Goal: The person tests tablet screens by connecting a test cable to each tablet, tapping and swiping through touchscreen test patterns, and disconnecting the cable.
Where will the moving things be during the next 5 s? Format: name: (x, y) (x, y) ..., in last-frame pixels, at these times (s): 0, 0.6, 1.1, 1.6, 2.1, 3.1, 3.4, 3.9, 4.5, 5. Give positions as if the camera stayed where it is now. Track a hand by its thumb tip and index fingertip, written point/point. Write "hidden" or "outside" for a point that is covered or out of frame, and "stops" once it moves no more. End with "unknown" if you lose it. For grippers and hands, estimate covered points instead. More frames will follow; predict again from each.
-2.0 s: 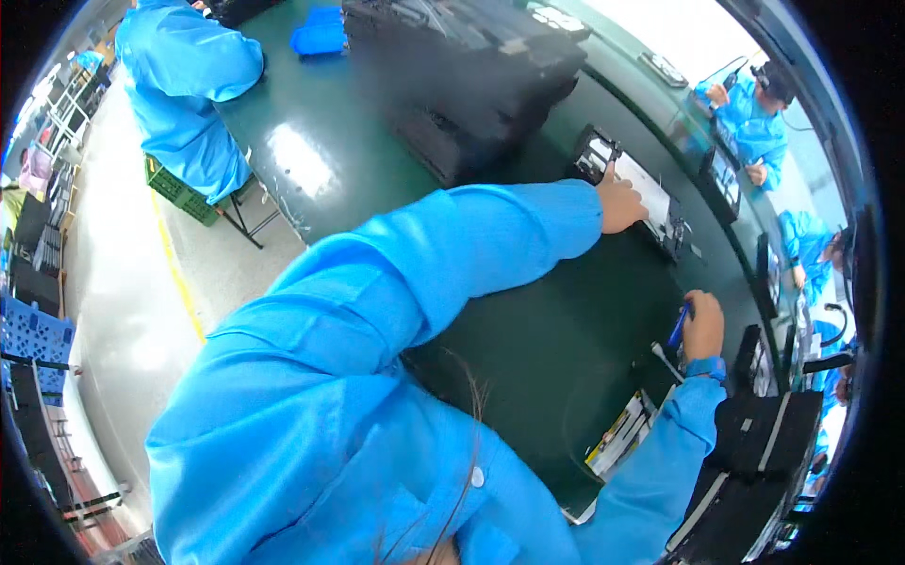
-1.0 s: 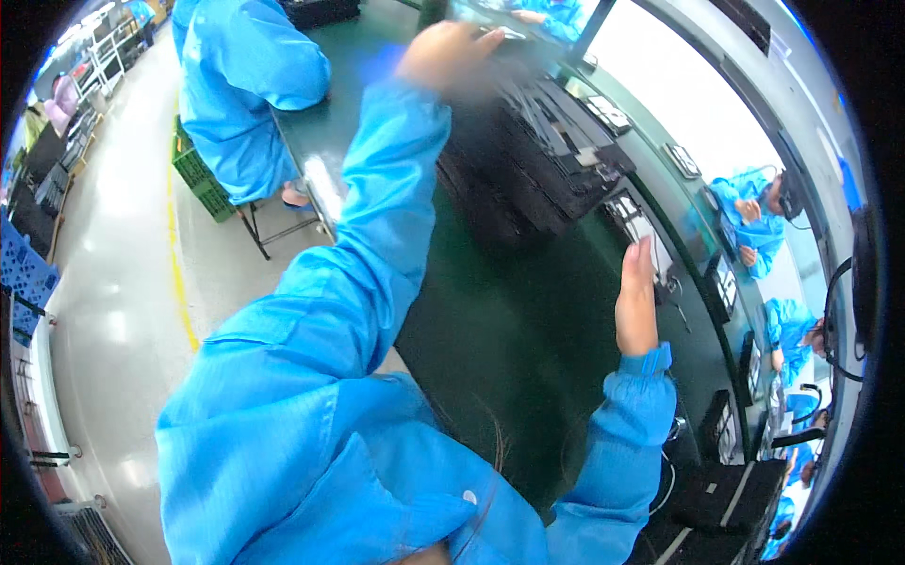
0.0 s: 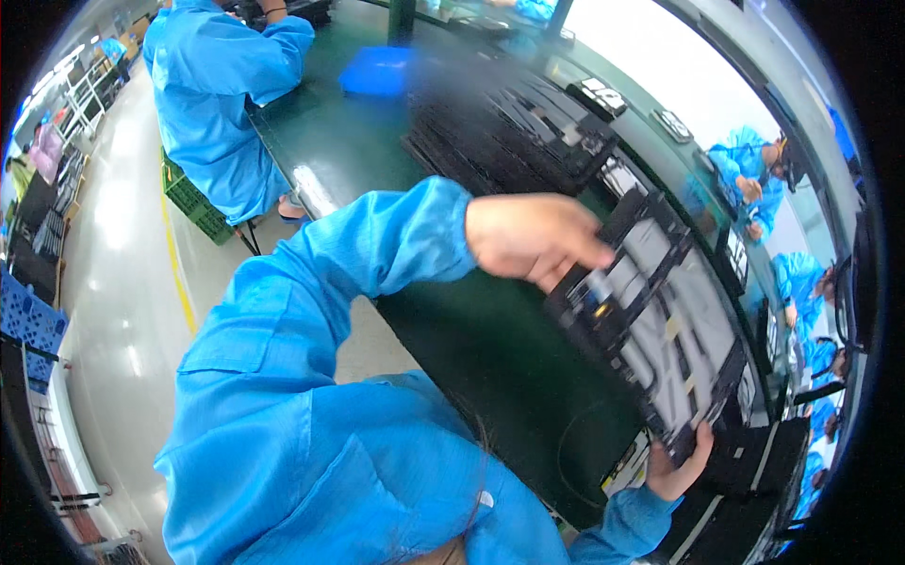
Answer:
black tablet screen panel: (653, 322) (573, 417) (565, 411) (563, 422) (595, 384) (582, 381) (585, 384) (586, 364) stops
left hand: (607, 256)/(617, 273) (516, 335)/(501, 334) (537, 409)/(551, 404) (547, 422)/(558, 417) (573, 350)/(585, 336) (580, 484)/(597, 463) (583, 486)/(595, 480) (571, 465)/(602, 458) (637, 471)/(645, 463) (621, 454)/(627, 448)
right hand: (703, 428)/(699, 409) (641, 488)/(638, 473) (644, 472)/(677, 445) (588, 493)/(613, 438) (694, 440)/(691, 432) (625, 467)/(633, 445) (620, 471)/(624, 460) (641, 465)/(635, 460) (645, 470)/(641, 449) (640, 470)/(641, 464)

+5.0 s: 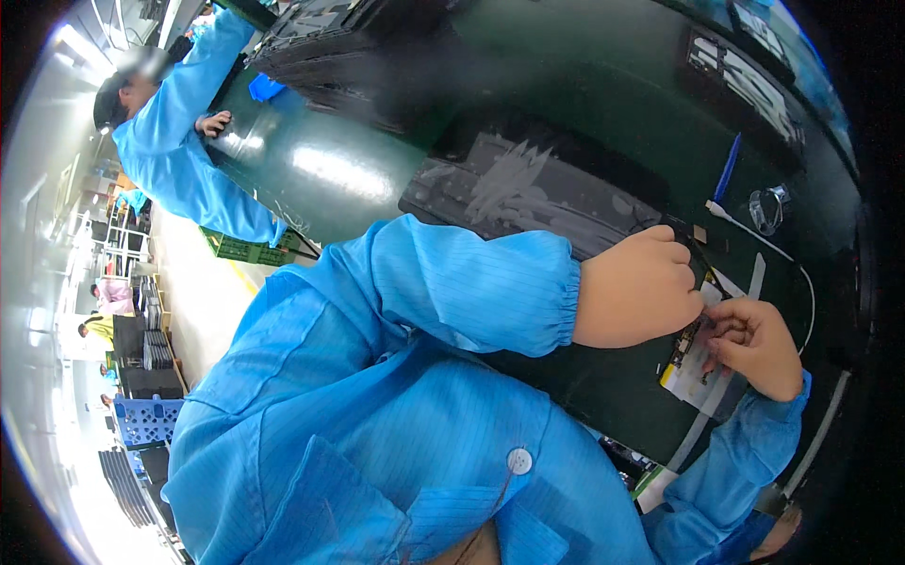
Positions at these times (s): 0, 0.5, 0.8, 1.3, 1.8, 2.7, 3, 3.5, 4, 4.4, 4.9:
black tablet screen panel: (534, 198) (534, 198) (534, 198) (534, 198) (534, 198) (534, 198) (534, 198) (534, 198) (561, 243) (566, 254) (559, 273)
left hand: (663, 319)/(668, 307) (679, 345)/(680, 333) (670, 332)/(670, 325) (673, 327)/(670, 326) (671, 330)/(674, 325) (674, 328)/(670, 323) (676, 328)/(678, 321) (681, 347)/(683, 322) (636, 203)/(642, 150) (633, 224)/(634, 169) (626, 252)/(628, 197)
right hand: (713, 339)/(713, 329) (705, 341)/(704, 343) (710, 329)/(710, 327) (709, 325)/(711, 327) (704, 332)/(711, 326) (699, 329)/(712, 327) (700, 326)/(713, 327) (700, 327)/(713, 325) (726, 286)/(734, 270) (760, 283)/(766, 265) (700, 289)/(698, 271)

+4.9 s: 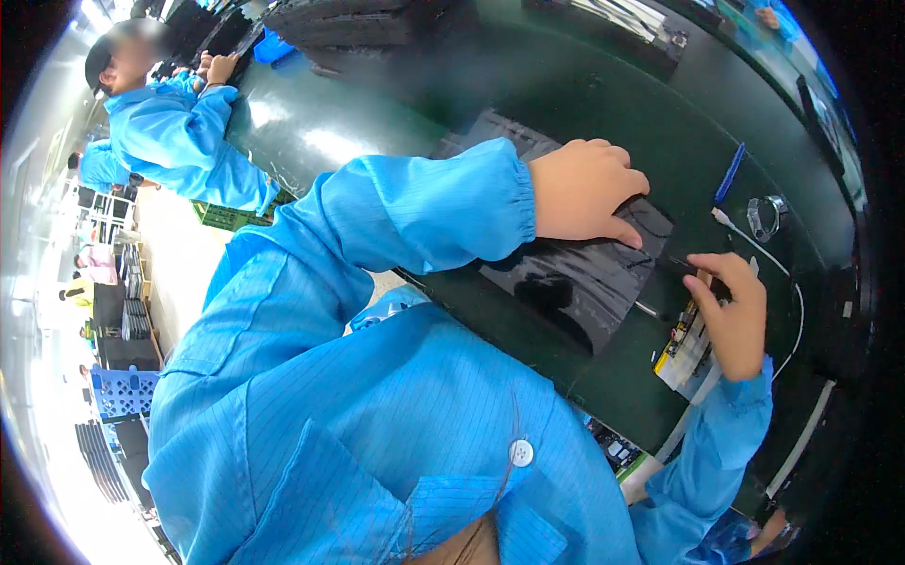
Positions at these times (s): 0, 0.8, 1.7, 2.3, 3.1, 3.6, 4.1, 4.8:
black tablet screen panel: (566, 254) (537, 174) (537, 174) (537, 174) (537, 174) (545, 228) (543, 226) (557, 218)
left hand: (631, 241)/(636, 189) (669, 296)/(667, 287) (659, 295)/(658, 292) (664, 293)/(666, 291) (672, 304)/(683, 289) (475, 172)/(484, 119) (449, 157)/(462, 138) (499, 78)/(528, 110)
right hand: (699, 285)/(697, 268) (697, 312)/(717, 305) (704, 307)/(719, 308) (702, 308)/(718, 308) (697, 306)/(712, 305) (747, 299)/(746, 293) stops

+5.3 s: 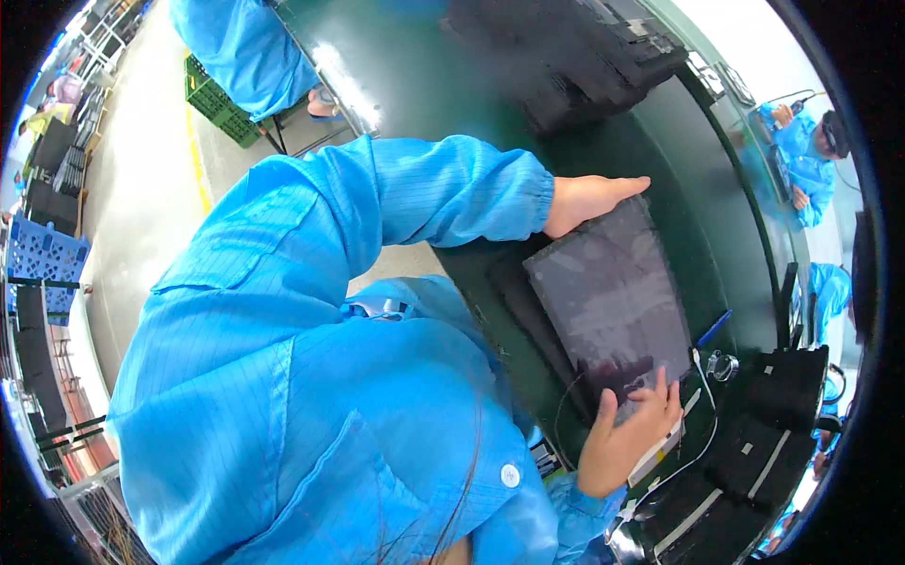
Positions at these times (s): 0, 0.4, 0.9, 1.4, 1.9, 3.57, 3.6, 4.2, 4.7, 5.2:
black tablet screen panel: (611, 304) (606, 310) (606, 307) (596, 307) (617, 277) stops
left hand: (642, 185)/(643, 234) (637, 189)/(638, 235) (627, 182)/(634, 228) (636, 171)/(611, 223) (663, 231)/(635, 202) (652, 402)/(651, 397) (651, 401)/(650, 397) (652, 409)/(654, 403) (653, 405)/(656, 403) (651, 401)/(654, 399)
right hand: (609, 390)/(636, 402) (686, 415)/(683, 413) (681, 412)/(678, 411) (680, 410)/(677, 409) (660, 406)/(664, 415) (668, 415)/(674, 428) (672, 418)/(678, 433) (655, 409)/(664, 422) (653, 407)/(665, 416) (685, 411)/(685, 406)

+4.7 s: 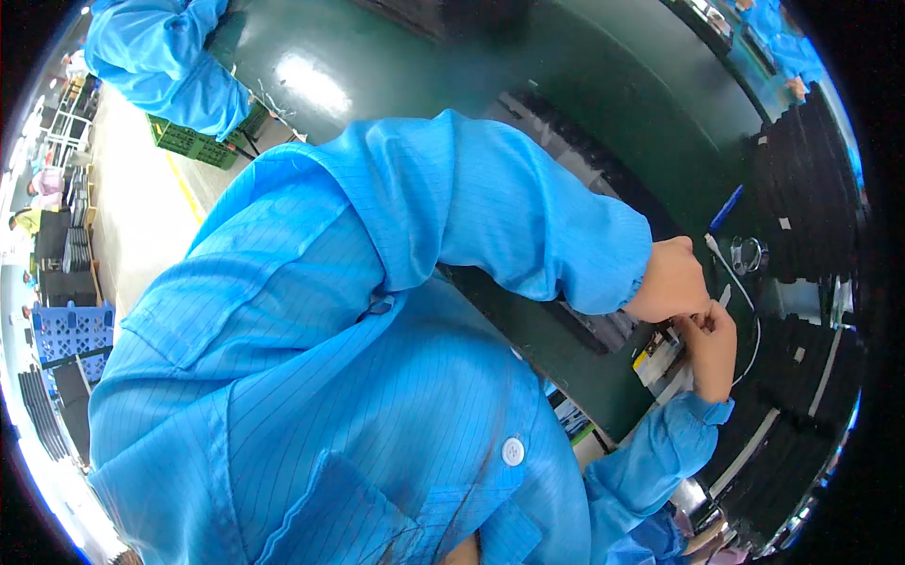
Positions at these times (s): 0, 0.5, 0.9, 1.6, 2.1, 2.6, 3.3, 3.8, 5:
stack of screens with black foam sheets: (803, 191) (803, 191) (803, 191) (803, 191) (803, 191) (803, 191) (762, 77) (754, 64) hidden
left hand: (673, 314)/(677, 311) (670, 309)/(673, 306) (695, 335)/(695, 305) (754, 187)/(729, 173) outside outside/(692, 10) (695, 21)/(691, 44) (702, 16)/(727, 51) unknown
right hand: (678, 318)/(694, 327) (719, 317)/(718, 313) (714, 317)/(711, 315) (715, 320)/(712, 318) (715, 322)/(713, 320) (715, 327)/(715, 324) (816, 225)/(806, 221) (774, 184)/(783, 170) unknown

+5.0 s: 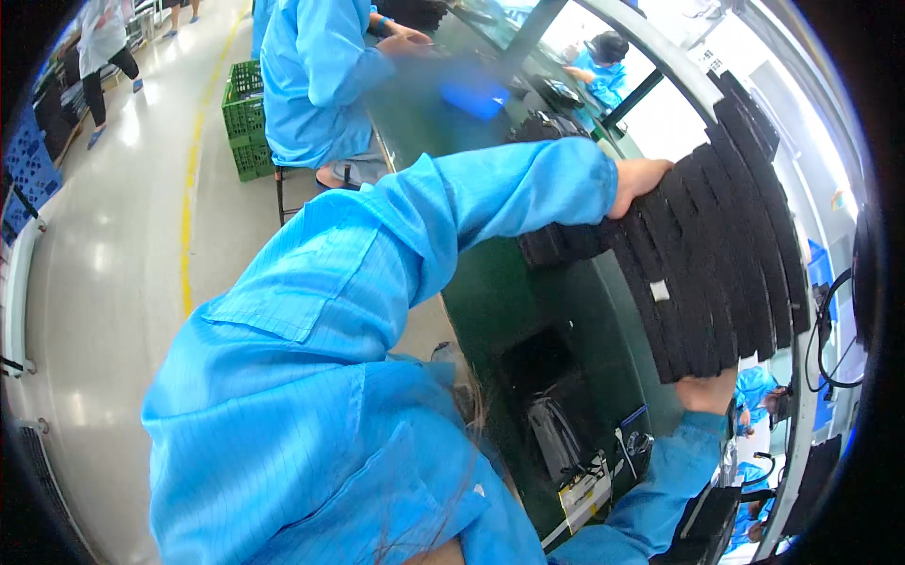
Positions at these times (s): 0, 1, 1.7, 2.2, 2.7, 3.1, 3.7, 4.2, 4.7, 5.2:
black tablet screen panel: (554, 410) (554, 410) (554, 410) (539, 399) (538, 402) (526, 403) (541, 397) (534, 388) (616, 401) outside
stack of screens with black foam sheets: (710, 247) (642, 138) (575, 232) stops
left hand: (681, 174)/(691, 207) (583, 80)/(592, 99) (536, 183)/(546, 188) (538, 332)/(543, 313) (551, 326)/(551, 316) (555, 328)/(554, 318) (541, 336)/(539, 310) (532, 327)/(535, 307) (566, 331)/(569, 305) (569, 379)/(590, 357)
right hand: (729, 340)/(711, 320) (685, 215)/(655, 206) (625, 482)/(619, 481) (597, 479)/(599, 472) (575, 482)/(603, 465) (585, 481)/(606, 464) (584, 502)/(601, 501) (545, 469)/(568, 462) (603, 453)/(617, 426) outside

